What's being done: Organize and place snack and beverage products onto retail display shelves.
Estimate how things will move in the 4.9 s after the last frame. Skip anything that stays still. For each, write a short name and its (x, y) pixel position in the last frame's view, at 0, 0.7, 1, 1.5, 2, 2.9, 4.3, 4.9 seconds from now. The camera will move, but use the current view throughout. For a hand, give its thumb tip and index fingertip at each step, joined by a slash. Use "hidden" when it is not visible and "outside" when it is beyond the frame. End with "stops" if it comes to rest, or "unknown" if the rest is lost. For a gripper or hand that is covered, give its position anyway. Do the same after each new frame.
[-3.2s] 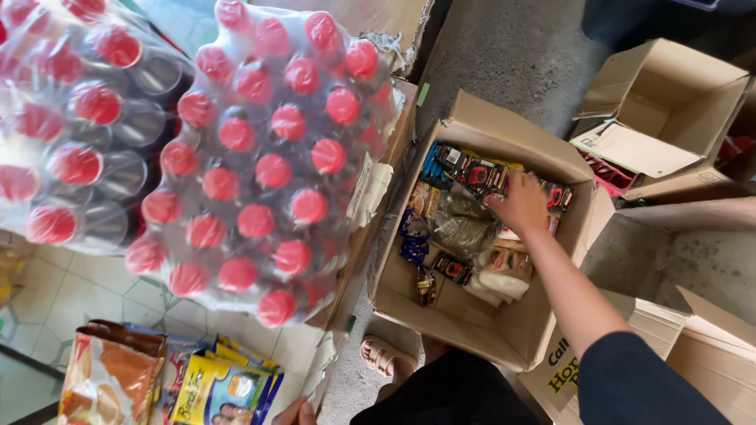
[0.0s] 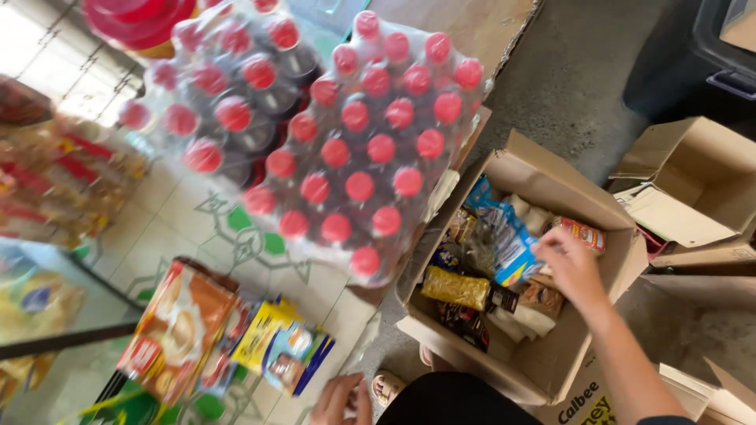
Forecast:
blue Bear Brand milk sachet strip: (506, 238) (555, 318) (593, 380) (536, 411) outside outside outside outside
left hand: (359, 383)/(356, 379) outside/(388, 405) outside/(404, 407) outside outside outside/(396, 423) outside/(388, 424) outside

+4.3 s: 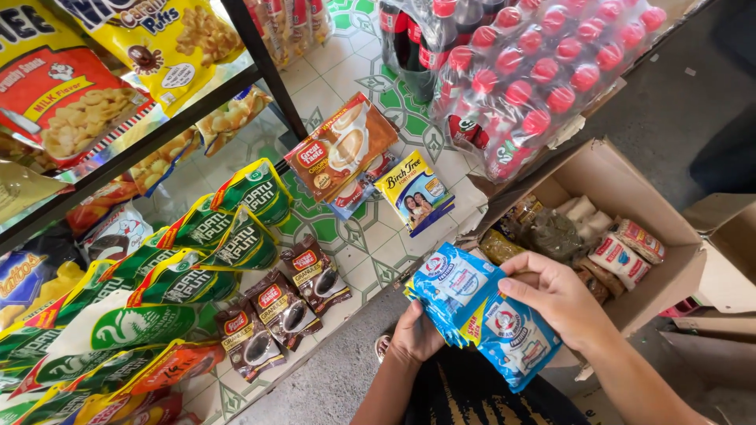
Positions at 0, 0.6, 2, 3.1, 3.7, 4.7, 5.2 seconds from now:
blue Bear Brand milk sachet strip: (482, 315) (505, 336) (506, 338) (497, 371) (439, 332) (371, 244) (363, 225)
left hand: (413, 302)/(451, 277) (428, 315)/(452, 283) (486, 389)/(480, 309) (478, 374)/(433, 313) (411, 335)/(384, 299) (376, 242)/(324, 235) (358, 231)/(319, 218)
right hand: (505, 284)/(498, 277) (518, 309)/(509, 304) (516, 298)/(485, 308) (550, 338)/(485, 335) (472, 332)/(438, 317) (411, 260)/(405, 252) (391, 249)/(377, 243)

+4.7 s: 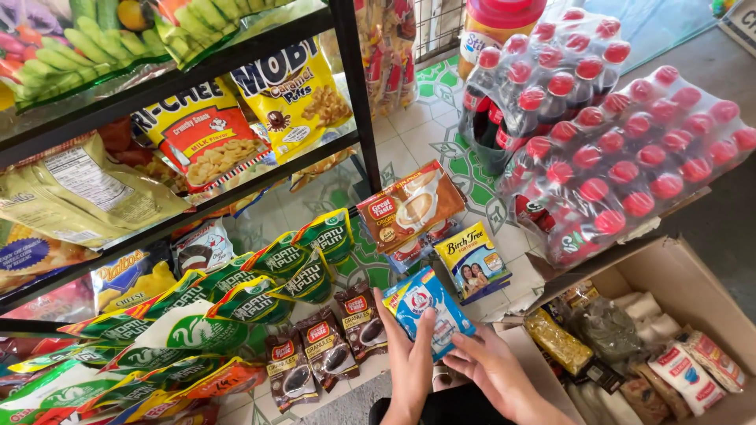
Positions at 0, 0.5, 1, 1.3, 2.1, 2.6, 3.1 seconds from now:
blue Bear Brand milk sachet strip: (425, 312) (410, 286) (403, 283) (415, 284) (423, 289) (416, 270) (416, 270)
left hand: (430, 311)/(380, 289) (409, 288)/(375, 267) (408, 288)/(366, 275) (417, 293)/(374, 274) (425, 303)/(381, 280) (440, 331)/(392, 301) outside/(438, 381)
right hand: (459, 335)/(453, 323) (438, 314)/(424, 303) unknown

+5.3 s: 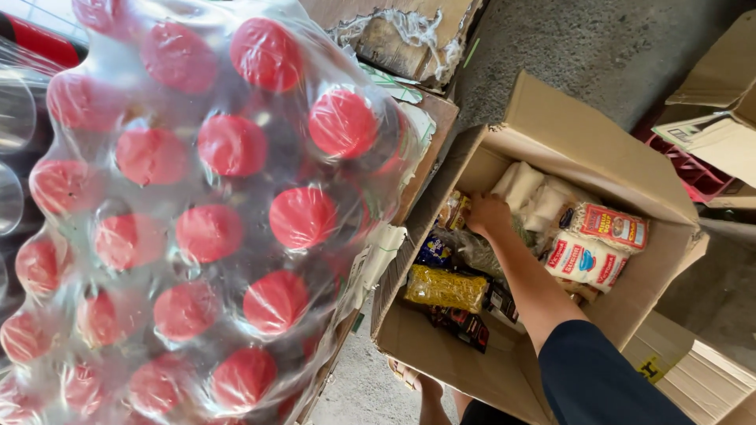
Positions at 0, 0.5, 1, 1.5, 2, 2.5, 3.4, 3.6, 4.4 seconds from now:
brown Energen sachet bundle: (454, 211) (462, 227) (484, 306) outside outside outside outside outside outside
right hand: (463, 211)/(474, 196) (464, 242)/(473, 236) (499, 299)/(503, 288) outside outside outside outside outside outside

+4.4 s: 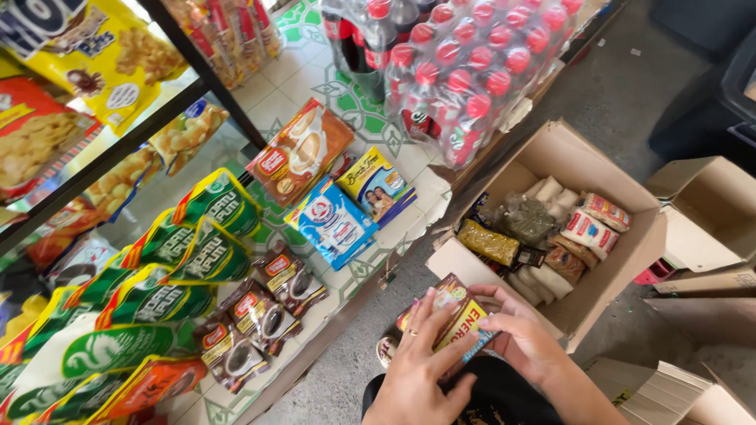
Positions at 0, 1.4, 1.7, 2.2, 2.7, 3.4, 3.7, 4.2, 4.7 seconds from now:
brown Energen sachet bundle: (449, 325) (370, 240) (449, 178) (480, 204) (463, 192) (418, 169) (415, 170) (406, 182) (396, 163)
yellow Birch Tree sachet stack: (377, 185) (377, 185) (377, 185) (362, 177) (369, 178) (357, 197) (352, 201) (350, 209) (348, 195)
left hand: (458, 372)/(478, 334) (352, 271)/(318, 249) (365, 214)/(353, 190) (419, 186)/(408, 169) (415, 192)/(400, 180) (403, 208)/(386, 198) (397, 213)/(382, 199) (397, 226)/(387, 206) (382, 265)/(364, 229)
right hand: (483, 319)/(469, 294) (400, 250)/(386, 229) (475, 182)/(458, 169) (510, 207)/(511, 195) (494, 194)/(492, 187) (435, 167)/(437, 160) (425, 174)/(443, 152) (413, 187)/(424, 159) (416, 208)/(427, 176)

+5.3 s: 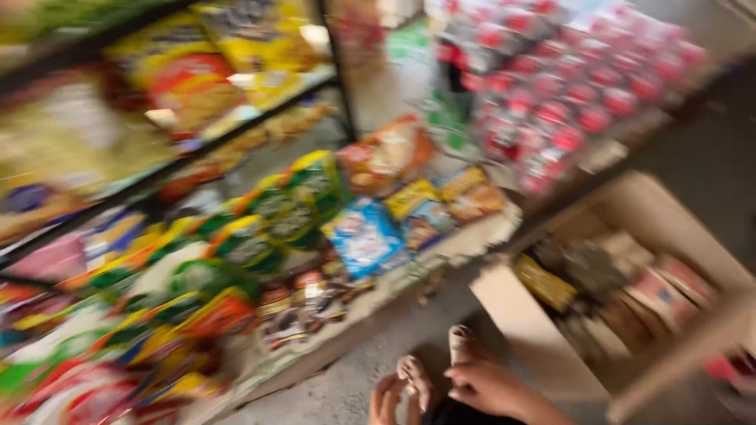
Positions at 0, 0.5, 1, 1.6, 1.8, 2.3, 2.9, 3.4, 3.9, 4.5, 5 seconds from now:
black and red coffee sachet strip: (585, 299) (585, 299) (585, 299) (566, 300) (572, 290) (616, 260) (754, 185) (590, 270) (499, 326) (541, 338) (550, 377)
left hand: (411, 394)/(403, 380) (453, 366)/(449, 356) (486, 400)/(480, 390) outside/(477, 411) (492, 416)/(481, 399) (514, 394)/(503, 378) (534, 365)/(509, 322) (588, 317)/(515, 245) (485, 321)/(495, 313) (509, 358)/(429, 294) (574, 400)/(540, 335)
right hand: (457, 386)/(453, 376) (510, 377)/(507, 359) (536, 358)/(532, 355) (569, 309)/(567, 304) (581, 294)/(578, 286) (647, 270)/(646, 260) outside (684, 311)/(679, 301) (518, 374)/(518, 300) (558, 368)/(542, 309) (544, 403)/(524, 320)

